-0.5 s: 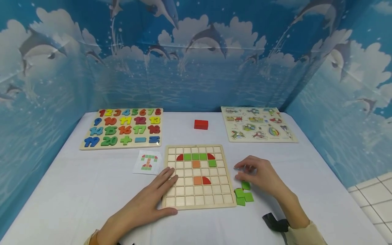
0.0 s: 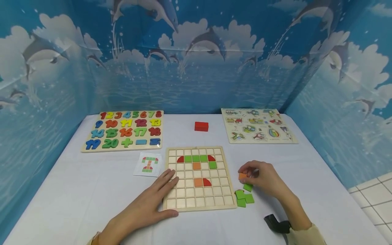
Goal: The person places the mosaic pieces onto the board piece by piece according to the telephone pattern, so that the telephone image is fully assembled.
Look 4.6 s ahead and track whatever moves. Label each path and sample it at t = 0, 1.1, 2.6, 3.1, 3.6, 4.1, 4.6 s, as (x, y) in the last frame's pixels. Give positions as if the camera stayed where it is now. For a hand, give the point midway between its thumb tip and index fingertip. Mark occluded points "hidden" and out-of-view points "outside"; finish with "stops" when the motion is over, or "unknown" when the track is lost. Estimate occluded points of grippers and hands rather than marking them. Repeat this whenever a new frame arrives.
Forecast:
orange square tile: (243, 177) (235, 169) (196, 174) stops
right hand: (246, 176) (239, 169) (202, 177) (204, 177) (225, 185) (234, 195) (240, 191)

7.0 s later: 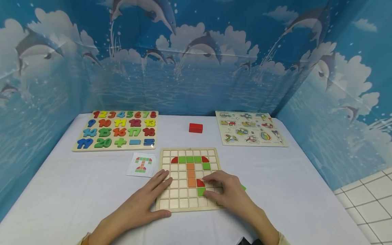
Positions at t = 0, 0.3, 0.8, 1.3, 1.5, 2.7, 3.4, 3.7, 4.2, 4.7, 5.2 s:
green square tile: (243, 188) (243, 188) (243, 188) (240, 188) (240, 187) (218, 186) (193, 189) stops
right hand: (210, 187) (224, 179) (244, 179) (242, 185) (242, 186) (222, 188) (199, 194) (199, 195) (227, 181) (235, 191) (232, 187)

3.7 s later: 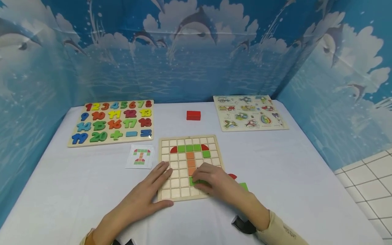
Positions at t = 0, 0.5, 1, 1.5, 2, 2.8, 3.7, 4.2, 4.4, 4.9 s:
red quarter-circle tile: (233, 176) (233, 176) (232, 177) (229, 174) (201, 169) (185, 176) stops
right hand: (200, 186) (228, 169) (236, 179) (233, 175) (207, 169) (188, 174) (188, 175) (219, 181) (235, 186) (247, 190)

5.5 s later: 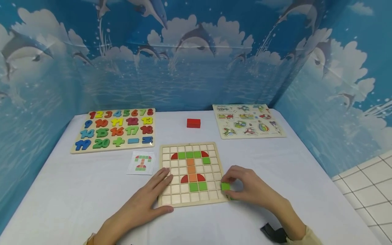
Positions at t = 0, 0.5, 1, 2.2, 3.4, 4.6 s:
green square tile: (225, 186) (189, 185) (184, 187) stops
green square tile: hidden hidden hidden (234, 195) (181, 158) (174, 163)
right hand: (229, 188) (192, 187) (189, 190) (240, 197) (187, 160) (185, 157)

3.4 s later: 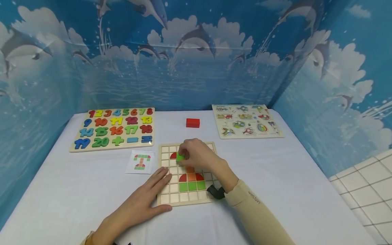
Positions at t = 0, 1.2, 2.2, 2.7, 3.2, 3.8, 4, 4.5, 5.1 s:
green square tile: (180, 157) (173, 162) stops
right hand: (186, 160) (184, 157) (201, 149) (206, 149) (207, 156) (194, 162) (197, 160) (201, 172) (197, 179)

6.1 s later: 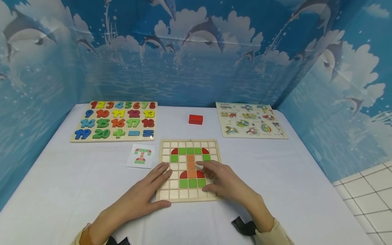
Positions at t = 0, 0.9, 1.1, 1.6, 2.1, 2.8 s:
right hand: (204, 177) (201, 179) (202, 179) (198, 179) (197, 180) (208, 176)

